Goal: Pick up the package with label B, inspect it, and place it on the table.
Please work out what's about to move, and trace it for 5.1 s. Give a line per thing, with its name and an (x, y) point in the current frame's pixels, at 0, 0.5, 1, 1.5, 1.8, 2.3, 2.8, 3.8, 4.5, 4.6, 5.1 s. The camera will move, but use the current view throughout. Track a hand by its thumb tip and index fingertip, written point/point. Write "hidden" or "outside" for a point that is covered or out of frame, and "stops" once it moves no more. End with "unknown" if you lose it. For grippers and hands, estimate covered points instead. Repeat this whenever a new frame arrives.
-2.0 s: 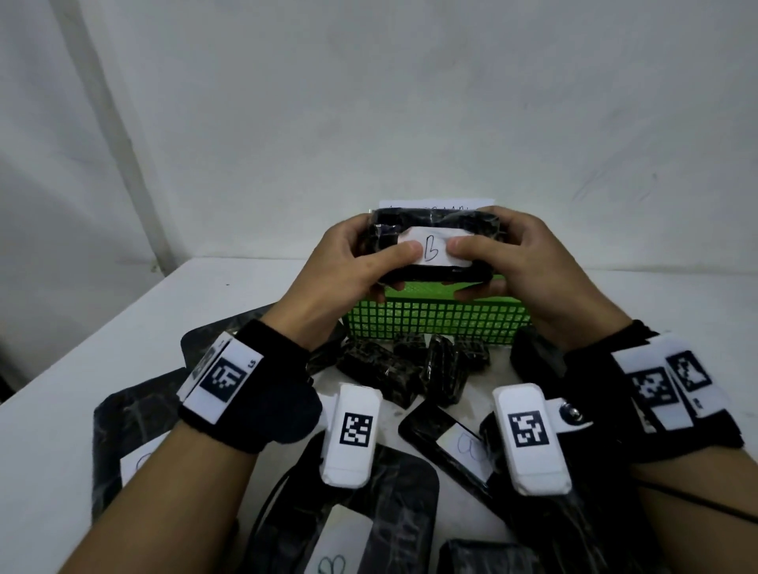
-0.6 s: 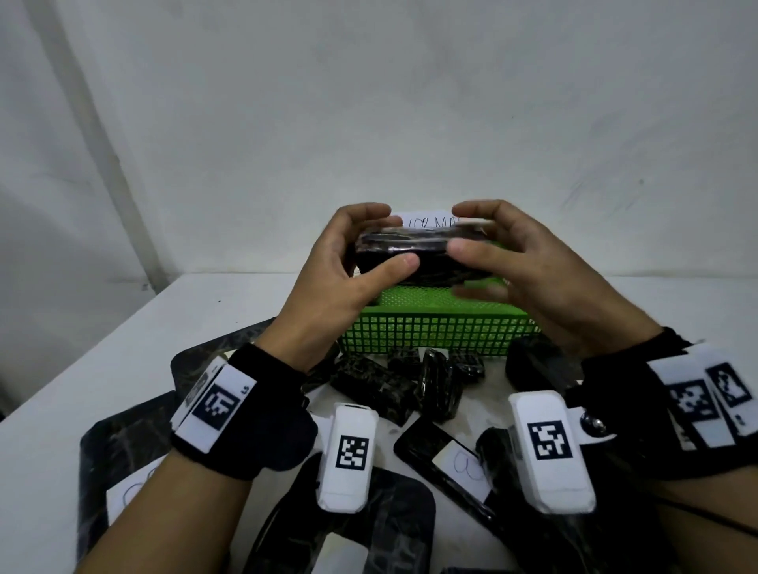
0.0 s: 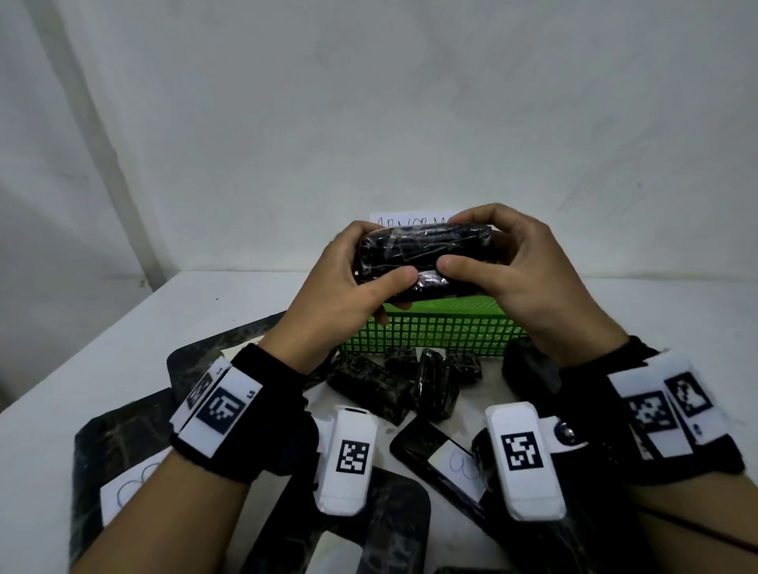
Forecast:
small black wrapped package labeled B: (429, 259) (417, 250) (435, 254) (418, 257) (420, 262) (431, 258) (457, 242) (454, 255) (446, 261) (449, 254) (439, 267)
left hand: (413, 269)/(399, 243) (408, 246)/(406, 226) (423, 255)/(416, 228) (402, 266)/(389, 225) (406, 262)/(389, 234) (408, 239)/(405, 248) (399, 206)/(442, 229) (441, 304)/(430, 247) (444, 301)/(434, 221) (444, 299)/(434, 214) (420, 264)/(427, 251)
right hand: (436, 262)/(447, 224) (451, 242)/(435, 229) (440, 262)/(443, 232) (440, 252)/(455, 205) (440, 250)/(450, 222) (421, 279)/(462, 191) (446, 269)/(453, 190) (441, 255)/(450, 228) (454, 254)/(420, 240) (453, 238)/(426, 238) (456, 241)/(448, 194)

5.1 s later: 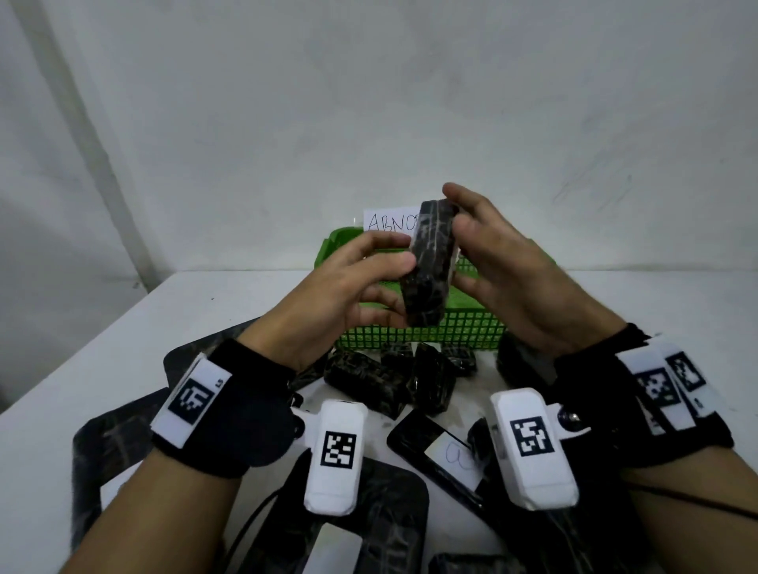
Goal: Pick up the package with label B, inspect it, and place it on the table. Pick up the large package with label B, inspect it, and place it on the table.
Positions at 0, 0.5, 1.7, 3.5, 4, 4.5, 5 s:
small black wrapped package labeled B: (430, 262) (448, 257) (425, 244) (228, 251) (238, 302) (225, 296) (226, 298)
large black rounded package labeled B: (211, 353) (211, 353) (211, 353) (211, 353) (211, 353) (211, 353) (220, 332)
left hand: (411, 259)/(419, 246) (443, 283)/(431, 250) (429, 292)/(415, 213) (200, 259)/(196, 257) (206, 313)/(196, 309) (209, 286)/(196, 291) (217, 319)/(196, 300)
right hand: (445, 236)/(438, 190) (428, 255)/(451, 206) (447, 188)/(419, 208) (228, 258)/(243, 242) (243, 289)/(250, 279) (210, 277)/(234, 261) (221, 272)/(251, 266)

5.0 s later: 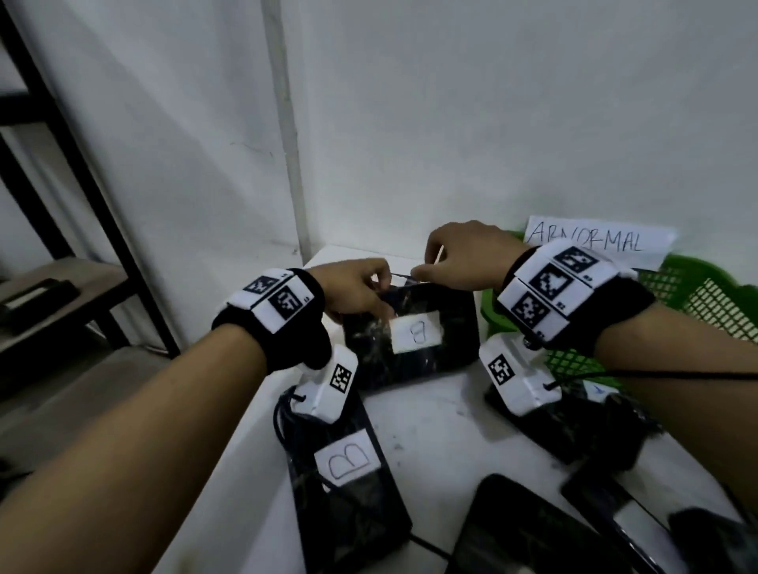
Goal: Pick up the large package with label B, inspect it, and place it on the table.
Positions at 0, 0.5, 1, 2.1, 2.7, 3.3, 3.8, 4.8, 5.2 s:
large black rounded package labeled B: (411, 335) (533, 236) outside (699, 305) (718, 317) outside outside outside (739, 318)
left hand: (398, 317)/(385, 295) (487, 265)/(454, 203) (647, 253)/(634, 186) (630, 306)/(587, 238) (638, 302)/(617, 269) (685, 296)/(667, 259) (686, 289)/(654, 245) (680, 269)/(627, 224) (639, 275)/(612, 257)
right hand: (410, 273)/(431, 268) (554, 199)/(600, 178) outside (724, 306)/(743, 253) (741, 321)/(737, 282) outside outside outside outside

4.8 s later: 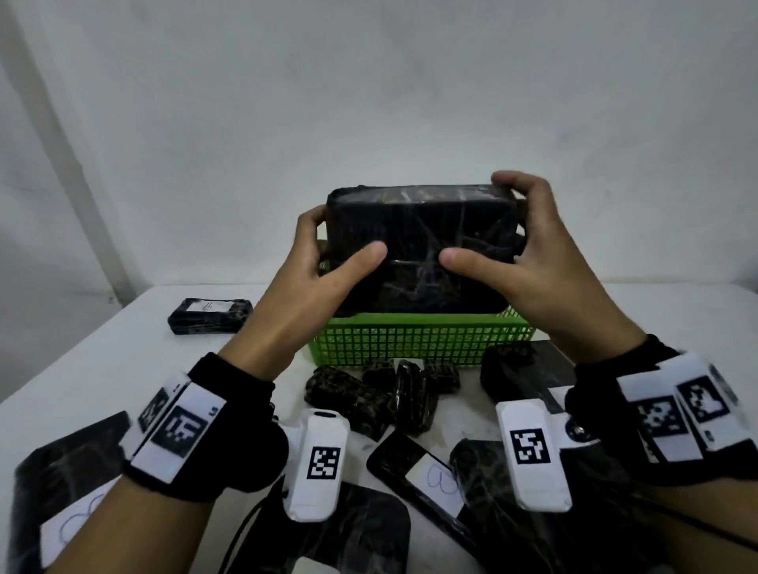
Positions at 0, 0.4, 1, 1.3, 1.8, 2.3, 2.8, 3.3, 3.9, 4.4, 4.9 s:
large black rounded package labeled B: (423, 250) (412, 259) (403, 271) (410, 241) (418, 246) (416, 255) (414, 262) (419, 238) (441, 254) (424, 250) (409, 227)
left hand: (373, 231)/(350, 204) (362, 245)/(350, 235) (329, 225)/(353, 253) (354, 252)/(322, 201) (378, 264)/(346, 214) (339, 212)/(381, 201) (378, 222)/(405, 199) (355, 207)/(368, 219) (406, 309)/(406, 235) (380, 264)/(378, 204) (402, 307)/(371, 173)
right hand: (442, 252)/(487, 177) (436, 248)/(463, 216) (423, 279)/(455, 238) (461, 231)/(458, 213) (452, 258)/(468, 218) (444, 245)/(473, 192) (410, 303)/(443, 171) (420, 302)/(433, 176) (447, 250)/(451, 197) (419, 277)/(468, 153) (436, 238)/(437, 149)

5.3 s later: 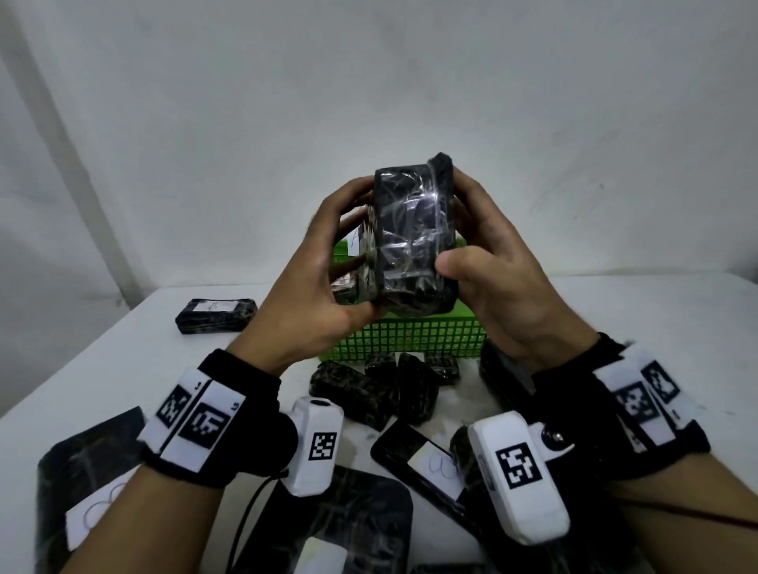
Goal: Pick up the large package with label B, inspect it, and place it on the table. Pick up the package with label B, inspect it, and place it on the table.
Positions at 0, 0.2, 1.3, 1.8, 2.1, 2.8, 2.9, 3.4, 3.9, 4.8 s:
large black rounded package labeled B: (412, 237) (430, 231) (417, 251) (399, 208) (405, 237) (256, 198) (222, 224) (150, 323) (164, 341) (164, 334)
long black rectangular package labeled B: (86, 491) (86, 491) (86, 491) (86, 491) (86, 491) (86, 491) (86, 491) (86, 491) (86, 491) (77, 466)
left hand: (400, 300)/(375, 185) (413, 300)/(382, 171) (392, 262)/(376, 199) (399, 290)/(346, 155) (364, 297)/(376, 173) (154, 153)/(200, 145) (39, 140)/(170, 190) (144, 312)/(121, 305) (157, 322)/(141, 321) (112, 377)/(102, 336)
right hand: (435, 257)/(429, 169) (453, 267)/(451, 158) (410, 235)/(453, 165) (433, 211)/(415, 165) (435, 238)/(415, 196) (301, 281)/(305, 193) (266, 269)/(266, 211) (170, 324)/(189, 312) (180, 344)/(198, 322) (133, 406)/(149, 372)

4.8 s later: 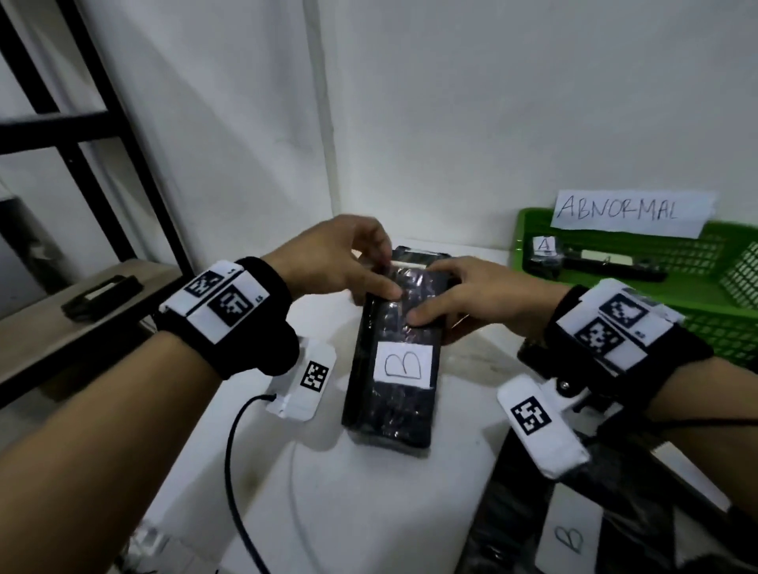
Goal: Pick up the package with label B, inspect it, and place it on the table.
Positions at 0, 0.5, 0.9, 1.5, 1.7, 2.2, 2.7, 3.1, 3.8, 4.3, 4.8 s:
long black rectangular package labeled B: (400, 357) (706, 142) outside (747, 209) outside (757, 209) (753, 219) outside (744, 211) outside outside
left hand: (397, 297)/(388, 263) (596, 150)/(572, 122) (671, 179)/(635, 135) (673, 202)/(616, 160) (689, 204)/(628, 161) (692, 211)/(634, 150) (682, 198)/(646, 194) (694, 201)/(649, 196) (675, 210)/(630, 157) (696, 184)/(649, 148) (689, 196)/(645, 187)
right hand: (408, 324)/(410, 300) (741, 169)/(696, 160) outside outside/(757, 189) outside (747, 231)/outside outside outside outside outside outside

